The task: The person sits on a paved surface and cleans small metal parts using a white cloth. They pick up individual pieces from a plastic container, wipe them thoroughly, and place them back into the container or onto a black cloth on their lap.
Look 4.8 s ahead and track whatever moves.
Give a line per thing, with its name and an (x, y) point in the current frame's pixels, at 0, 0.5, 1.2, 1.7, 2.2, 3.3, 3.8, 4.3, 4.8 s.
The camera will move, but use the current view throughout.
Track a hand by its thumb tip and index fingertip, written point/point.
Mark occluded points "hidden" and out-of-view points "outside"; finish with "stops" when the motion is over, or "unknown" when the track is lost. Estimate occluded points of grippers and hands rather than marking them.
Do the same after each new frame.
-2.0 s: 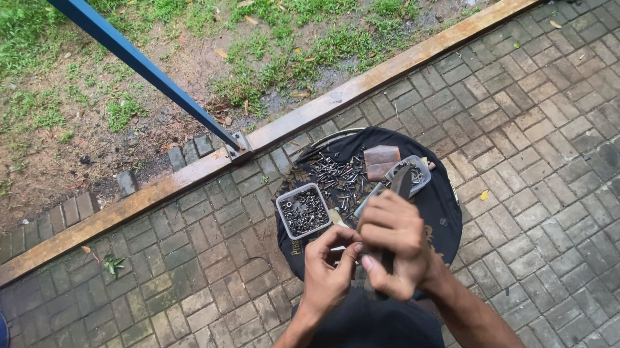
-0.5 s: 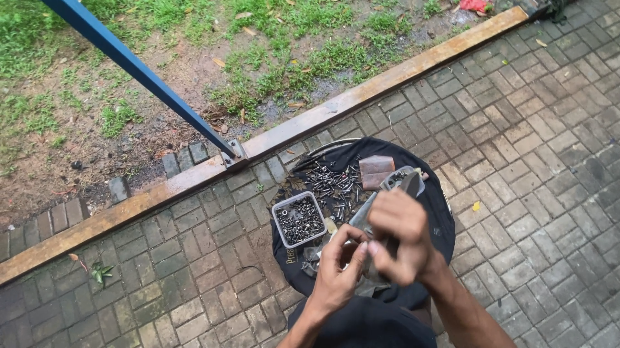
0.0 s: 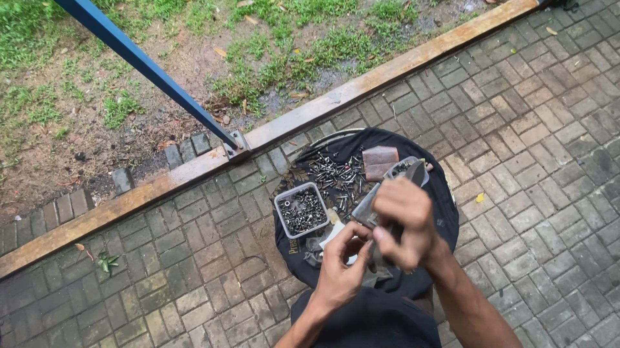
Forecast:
dark wire brush: (397, 218) (379, 237) (384, 233) (410, 218) (388, 222) (390, 211) (394, 228) (398, 232) (404, 229)
small metal bolt: (371, 239) (353, 237) (367, 246) (368, 244) (367, 243) (371, 233) (375, 242) (375, 253) (371, 240)
left hand: (373, 240)/(371, 247) (362, 234)/(358, 239) (369, 244)/(365, 249) (369, 244)/(365, 248) (369, 242)/(366, 243) (368, 238)/(367, 239) (375, 243)/(373, 241) (377, 251)/(373, 252) (370, 238)/(368, 239)
right hand: (376, 230)/(393, 228) (363, 261)/(375, 252) (369, 254)/(383, 249) (386, 227)/(399, 223) (363, 240)/(382, 235) (372, 215)/(385, 215) (377, 244)/(393, 239) (381, 242)/(398, 239) (390, 243)/(398, 236)

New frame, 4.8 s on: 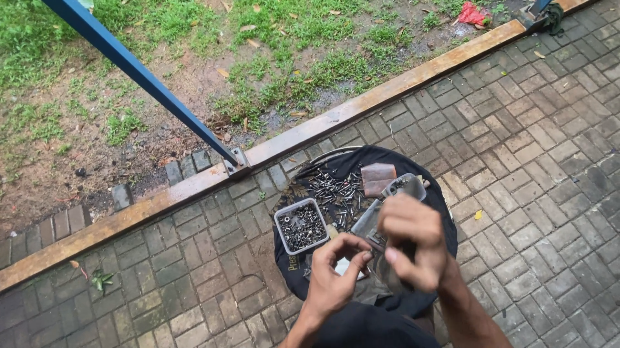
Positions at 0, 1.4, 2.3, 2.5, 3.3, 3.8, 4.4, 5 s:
dark wire brush: (403, 240) (380, 224) (367, 210) (378, 218) (409, 240) stops
white cloth: (345, 265) (345, 265) (345, 265) (345, 265) (338, 261) (337, 225) (313, 257) (313, 249)
small metal bolt: (371, 253) (356, 260) (340, 246) (332, 234) (324, 230) (324, 239) hidden hidden
left hand: (370, 251)/(368, 252) (352, 256)/(353, 259) (339, 245)/(340, 246) (329, 234)/(331, 235) (323, 228)/(321, 230) (326, 241)/(322, 239) (332, 257)/(332, 244) (334, 249)/(333, 252)
right hand: (390, 254)/(397, 248) (368, 240)/(379, 235) (349, 202)/(361, 204) (361, 198)/(367, 218) (347, 258)/(347, 250) (355, 236)/(358, 240) (327, 264)/(329, 258) (332, 253)/(336, 252)

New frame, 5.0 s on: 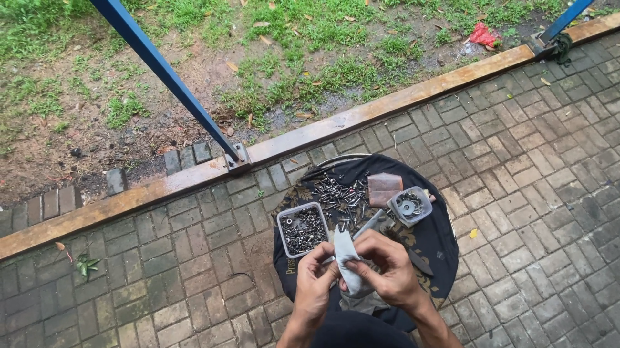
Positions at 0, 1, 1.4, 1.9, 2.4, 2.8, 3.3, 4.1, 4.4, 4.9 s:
white cloth: (348, 261) (364, 264) (355, 259) (351, 247) (365, 253) (373, 261) (395, 266) (401, 271) (393, 273) (398, 278)
left hand: (345, 258)/(343, 260) (353, 256)/(351, 259) (342, 247)/(342, 247) (349, 257)/(344, 261) (349, 259)/(349, 264) (359, 267)/(359, 272) (370, 270)/(374, 276) (388, 273)/(388, 267) (377, 270)/(379, 266) (386, 276)/(387, 272)
right hand: (346, 263)/(350, 261) (355, 262)/(360, 262) (350, 276)/(353, 272) (356, 262)/(354, 252) (360, 265)/(360, 261) (373, 273)/(370, 265) (389, 274)/(386, 267) (398, 274)/(397, 270) (398, 281)/(396, 275) (402, 283)/(399, 275)

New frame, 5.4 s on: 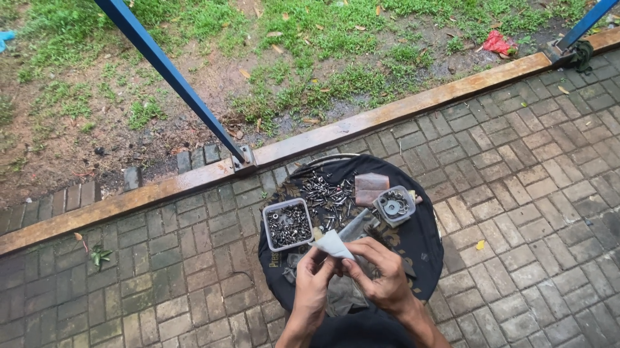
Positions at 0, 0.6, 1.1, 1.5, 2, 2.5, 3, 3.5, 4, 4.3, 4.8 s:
dark wire brush: (385, 242) (385, 242) (385, 242) (383, 244) (382, 243) (382, 232) (388, 267) (377, 281) (385, 261) (383, 275) (402, 246)
white cloth: (334, 246) (335, 254) (341, 267) stops
small metal bolt: hidden hidden (309, 241) (310, 246) (318, 244) (346, 255) (353, 265) (356, 270) (362, 277) (361, 277) (370, 282)
left hand: (338, 254)/(339, 250) (344, 258)/(344, 256) (304, 242)/(303, 237) (309, 249)/(311, 244) (316, 247)/(318, 244) (344, 256)/(345, 253) (352, 265)/(353, 267) (356, 270)/(354, 274) (364, 277)/(363, 279) (367, 277)/(362, 282) (371, 281)/(368, 280)
right hand: (345, 259)/(340, 248) (347, 257)/(344, 251) (344, 260)/(346, 243) (377, 251)/(387, 230) (372, 247)/(382, 242) (368, 230)/(373, 225) (397, 245)/(381, 261) (362, 276)/(365, 274) (367, 257)/(374, 253) (363, 279)/(370, 269) (376, 250)/(386, 242)

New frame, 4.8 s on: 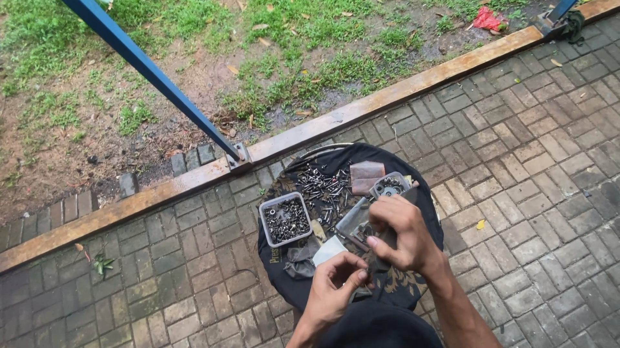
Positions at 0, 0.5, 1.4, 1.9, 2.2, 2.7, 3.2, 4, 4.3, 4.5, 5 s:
dark wire brush: (389, 235) (387, 263) (392, 258) (397, 241) (391, 240) (388, 235) (382, 260) (387, 235) (382, 247) (388, 240) (382, 252)
small metal bolt: (367, 272) (366, 267) (366, 273) (367, 273) (364, 273) (363, 266) (359, 258) (357, 262) (361, 261) (361, 263) (353, 263)
left hand: (368, 270)/(365, 269) (366, 268)/(365, 268) (371, 273)/(367, 276) (367, 273)/(366, 276) (365, 273)/(363, 275) (365, 264)/(363, 267) (360, 258)/(356, 263) (356, 262)/(355, 267) (360, 261)/(358, 267) (361, 263)/(360, 269) (352, 263)/(352, 267)
right hand: (369, 240)/(380, 231) (373, 279)/(377, 264) (370, 275)/(383, 260) (373, 250)/(387, 242) (371, 248)/(383, 242) (376, 241)/(380, 239) (364, 271)/(372, 259) (369, 233)/(375, 232) (367, 248)/(369, 245) (371, 240)/(377, 238) (362, 254)/(374, 247)

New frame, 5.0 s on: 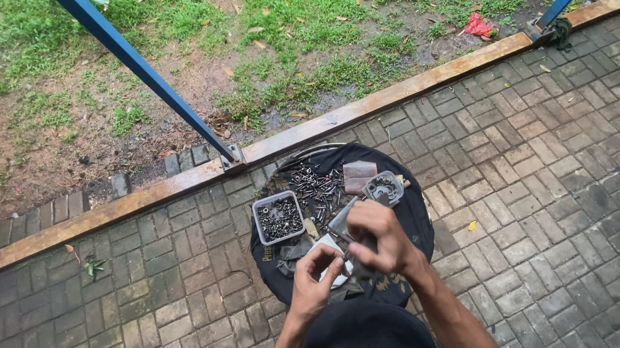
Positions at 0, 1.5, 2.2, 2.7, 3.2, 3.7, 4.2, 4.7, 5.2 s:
dark wire brush: (368, 242) (357, 246) (372, 231) (374, 251) (374, 251) (374, 251) (374, 251) hidden hidden
white cloth: (331, 255) (331, 255) (331, 255) (331, 255) (322, 268) (313, 265) (330, 243) (315, 237) (319, 230)
small metal bolt: (344, 258) (347, 257) (334, 247) (326, 240) (314, 242) (313, 241) (317, 245) (321, 249) (325, 254)
left hand: (343, 258)/(342, 263) (348, 258)/(343, 266) (336, 248)/(335, 255) (326, 242)/(327, 244) (315, 243)/(315, 245) (311, 241)/(312, 241) (328, 254)/(330, 252) (323, 258)/(322, 260) (325, 253)/(327, 255)
right hand: (351, 247)/(363, 241) (349, 246)/(356, 245) (359, 205)/(359, 214) (337, 229)/(339, 226) (337, 255)/(340, 256) (329, 267)/(327, 260) (333, 255)/(339, 251) (323, 262)/(335, 253) (345, 244)/(336, 231)

